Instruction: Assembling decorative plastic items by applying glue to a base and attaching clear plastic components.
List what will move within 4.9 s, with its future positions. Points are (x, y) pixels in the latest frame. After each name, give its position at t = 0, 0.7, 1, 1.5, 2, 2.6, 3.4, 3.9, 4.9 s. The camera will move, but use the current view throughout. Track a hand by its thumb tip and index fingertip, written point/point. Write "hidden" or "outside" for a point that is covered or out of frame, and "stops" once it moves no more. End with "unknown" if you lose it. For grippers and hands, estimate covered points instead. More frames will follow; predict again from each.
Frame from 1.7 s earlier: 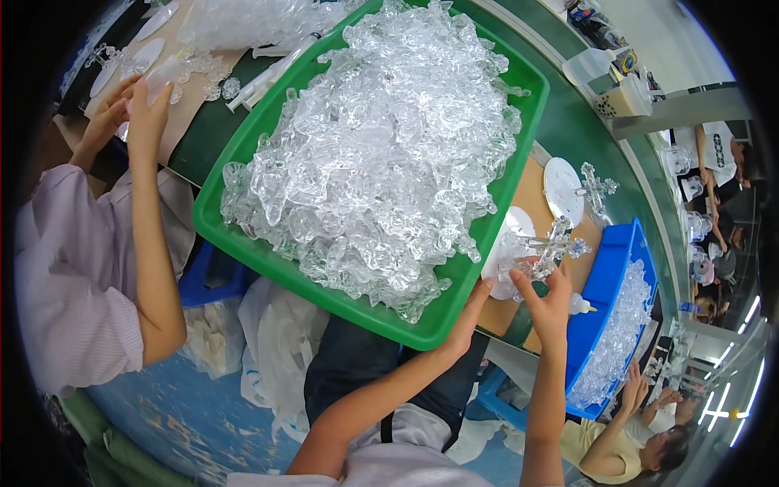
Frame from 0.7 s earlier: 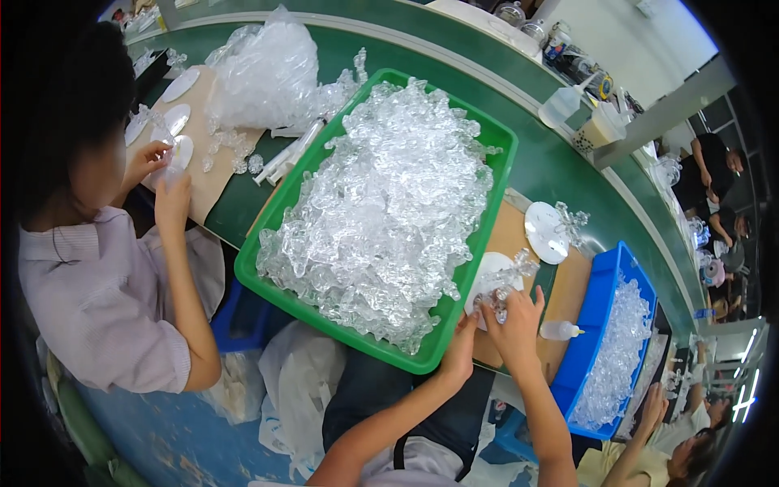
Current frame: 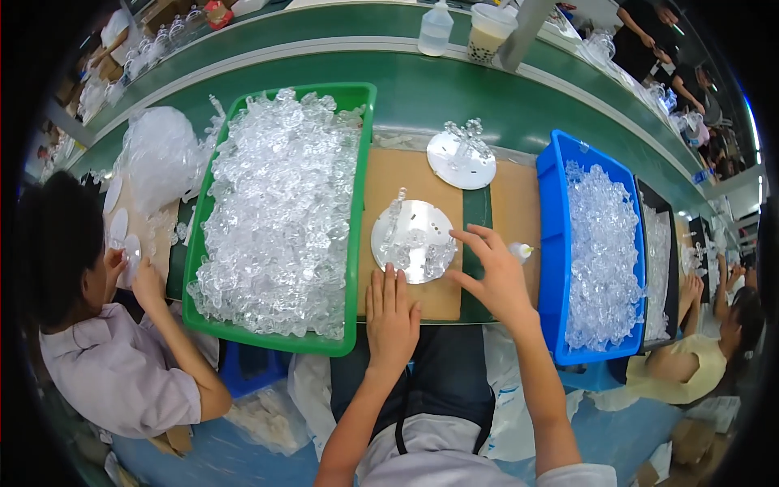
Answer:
small glue bottle with yellow tip: (519, 253) (519, 253) (519, 253) (519, 253) (519, 253) (503, 261) (460, 297) (464, 293) (447, 307)
left hand: (417, 304)/(400, 273) (426, 279)/(419, 253) (418, 274)/(413, 251) (411, 284)/(410, 264) (415, 277)/(409, 252) (410, 277)/(405, 253) (408, 276)/(405, 256) (407, 277)/(405, 256) (397, 270)/(383, 242)
right hand: (453, 273)/(458, 234) (443, 261)/(450, 252) (435, 251)/(441, 243) (434, 256)/(437, 248) (433, 251)/(438, 243) (486, 268)/(509, 249) (451, 307)/(457, 282) (454, 302)/(461, 278) (434, 317)/(447, 293)

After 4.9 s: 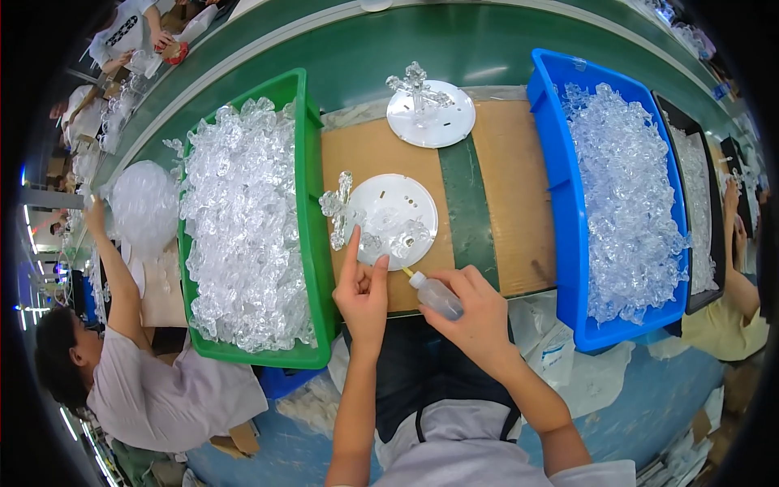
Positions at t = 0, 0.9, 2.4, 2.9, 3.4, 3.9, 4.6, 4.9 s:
white round base with clear cross: (391, 222) (391, 222) (273, 224) (406, 4) (326, 0) stops
white round base with clear cross: (431, 113) (431, 113) (431, 113) (431, 113) (431, 112) (339, 186) (296, 216) (296, 216)
small glue bottle with yellow tip: (437, 296) (425, 292) (491, 202) stops
small clear plastic figurine: (414, 233) (414, 233) (390, 236) hidden hidden hidden hidden hidden
clear plastic figurine: hidden hidden hidden hidden hidden hidden (410, 258) (420, 239)
left hand: (380, 259)/(359, 232) (373, 250)/(364, 232) (418, 303)/(404, 277) (420, 304)/(407, 277) (415, 304)/(402, 279) (416, 302)/(400, 275) (380, 280)/(402, 259) (399, 259)/(405, 243)
right hand: (430, 306)/(439, 276) (421, 300)/(428, 272) (389, 190)/(372, 194) outside (445, 98)/(434, 98) (353, 168)/(342, 132) (423, 268)/(384, 266) (392, 255)/(396, 226)

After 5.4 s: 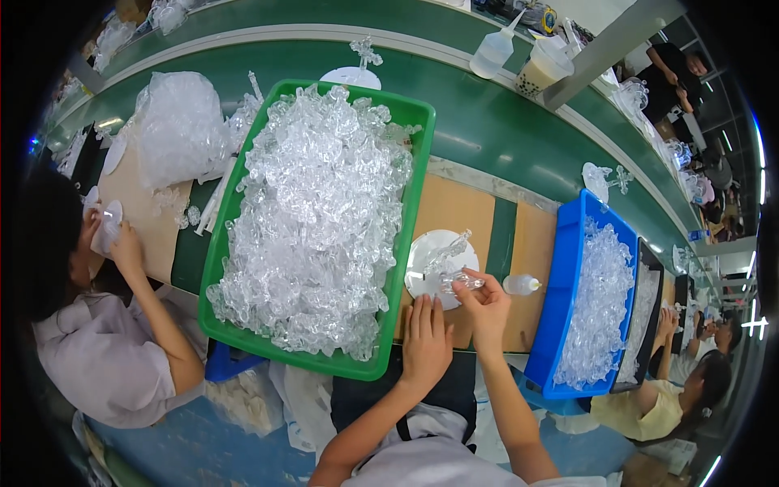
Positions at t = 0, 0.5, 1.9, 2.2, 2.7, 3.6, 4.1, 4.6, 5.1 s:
clear plastic figurine: (460, 281) (436, 277) (426, 278) (426, 279) (433, 287) (433, 287) (442, 295) (450, 290) (450, 291)
left hand: (447, 327)/(435, 301) (441, 332)/(436, 307) (440, 321)/(428, 290) (443, 320)/(428, 284) (440, 320)/(430, 297) (451, 337)/(441, 306) (436, 342)/(438, 316) stops
right hand: (457, 284)/(464, 270) (428, 282)/(442, 273) (426, 282)/(445, 285) (421, 282)/(441, 284) (529, 132)/(542, 117) (458, 318)/(470, 287) (451, 301)/(458, 293) (462, 297)/(467, 287) (458, 298)/(464, 291)

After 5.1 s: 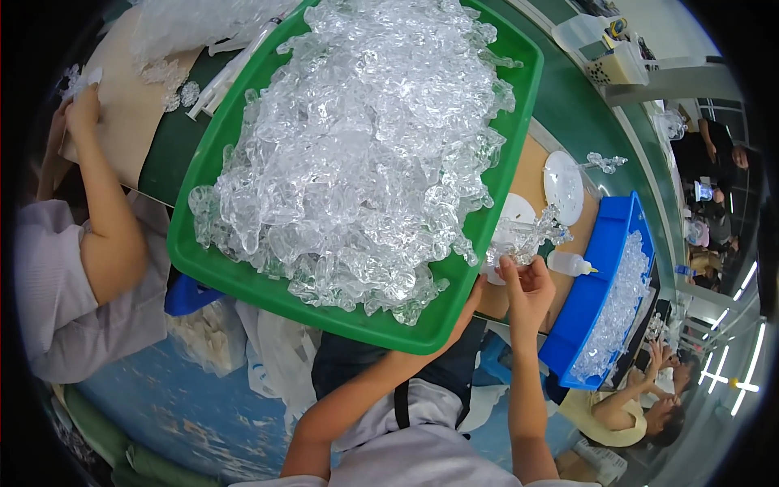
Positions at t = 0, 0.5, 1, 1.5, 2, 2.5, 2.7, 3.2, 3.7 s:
white round base with clear cross: (509, 237) (504, 238) (507, 234) (499, 217) stops
clear plastic figurine: (510, 252) (508, 250) (502, 249) (482, 226) stops
small clear plastic figurine: hidden hidden hidden (607, 218) (572, 282) (500, 262) (498, 266) (499, 239) (497, 236)
left hand: (463, 307)/(478, 281) (462, 305)/(477, 279) (480, 307)/(491, 269) (462, 279)/(476, 246) (454, 280)/(472, 250) (463, 281)/(479, 252) (461, 279)/(480, 251) (456, 277)/(472, 250) (467, 256)/(477, 234)
right hand: (506, 261)/(510, 254) (501, 260)/(512, 268) (491, 258)/(504, 253) (609, 228)/(616, 212) (595, 285)/(586, 277) (496, 271)/(506, 258) (499, 269)/(504, 259) (501, 242)/(508, 234) (551, 271)/(570, 272)

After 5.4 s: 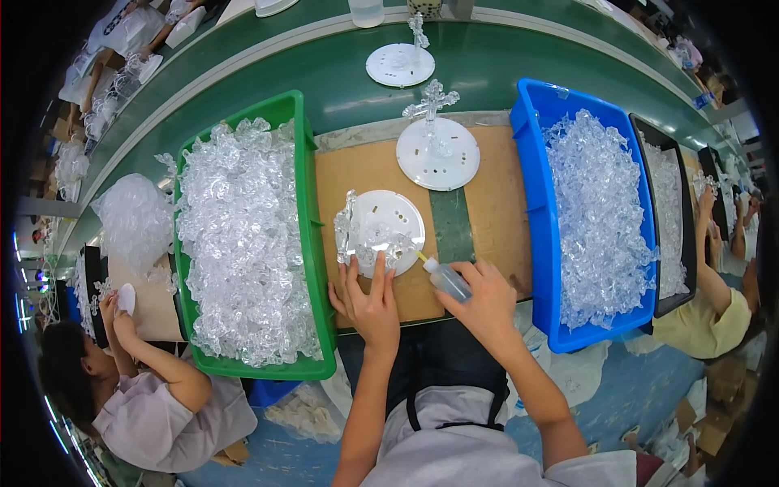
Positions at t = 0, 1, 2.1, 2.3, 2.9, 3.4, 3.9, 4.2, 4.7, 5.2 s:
white round base with clear cross: (381, 234) (383, 233) (381, 235) (347, 155) (504, 78) stops
white round base with clear cross: (400, 66) (400, 66) (400, 66) (461, 64) (554, 76) (404, 234) (396, 240) (382, 244) (382, 244) (389, 237)
small glue bottle with yellow tip: (448, 281) (416, 300) (471, 230) (481, 217) stops
clear plastic figurine: hidden hidden hidden hidden hidden hidden (297, 152) (316, 154) (402, 273) (385, 257)
left hand: (388, 273)/(382, 255) (366, 260)/(353, 244) (396, 301)/(390, 287) (394, 303)/(387, 289) (394, 309)/(385, 296) (408, 311)/(391, 287) (417, 296)/(402, 269) (413, 309)/(402, 276) (386, 283)/(388, 261) (411, 296)/(393, 272)
right hand: (444, 290)/(456, 272) (413, 308)/(425, 288) (386, 212)/(367, 214) (397, 74)/(376, 69) (558, 48)/(566, 40) (431, 187)/(405, 178) (312, 164)/(316, 143) (335, 144)/(322, 133) (399, 293)/(405, 259) (381, 263)/(390, 248)

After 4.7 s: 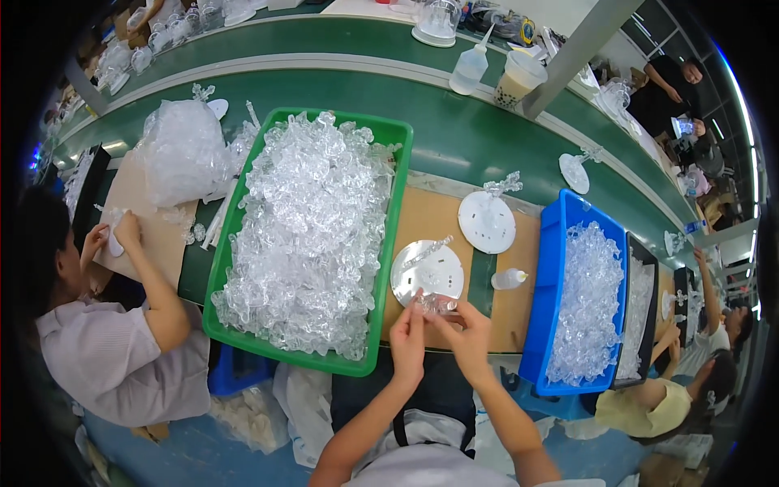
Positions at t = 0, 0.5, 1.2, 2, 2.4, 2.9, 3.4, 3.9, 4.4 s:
white round base with clear cross: (427, 275) (428, 275) (433, 273) (441, 276) (443, 276) stops
clear plastic figurine: (433, 306) (420, 290) (427, 285) (433, 290) (437, 288) (437, 288) (442, 287) (442, 286) (453, 285)
left hand: (417, 310)/(419, 293) (425, 329)/(418, 304) (434, 331)/(427, 310) (447, 338)/(438, 315) (446, 337)/(439, 317) (449, 338)/(441, 317) (449, 337)/(439, 316) (443, 336)/(439, 315) (441, 334)/(441, 309)
right hand: (430, 320)/(441, 295) (416, 293)/(426, 283) (424, 293)/(433, 281) (429, 298)/(441, 293) (432, 297)/(445, 286) (432, 296)/(444, 288) (434, 296)/(448, 285) (434, 295)/(447, 292) (445, 292)/(455, 285)

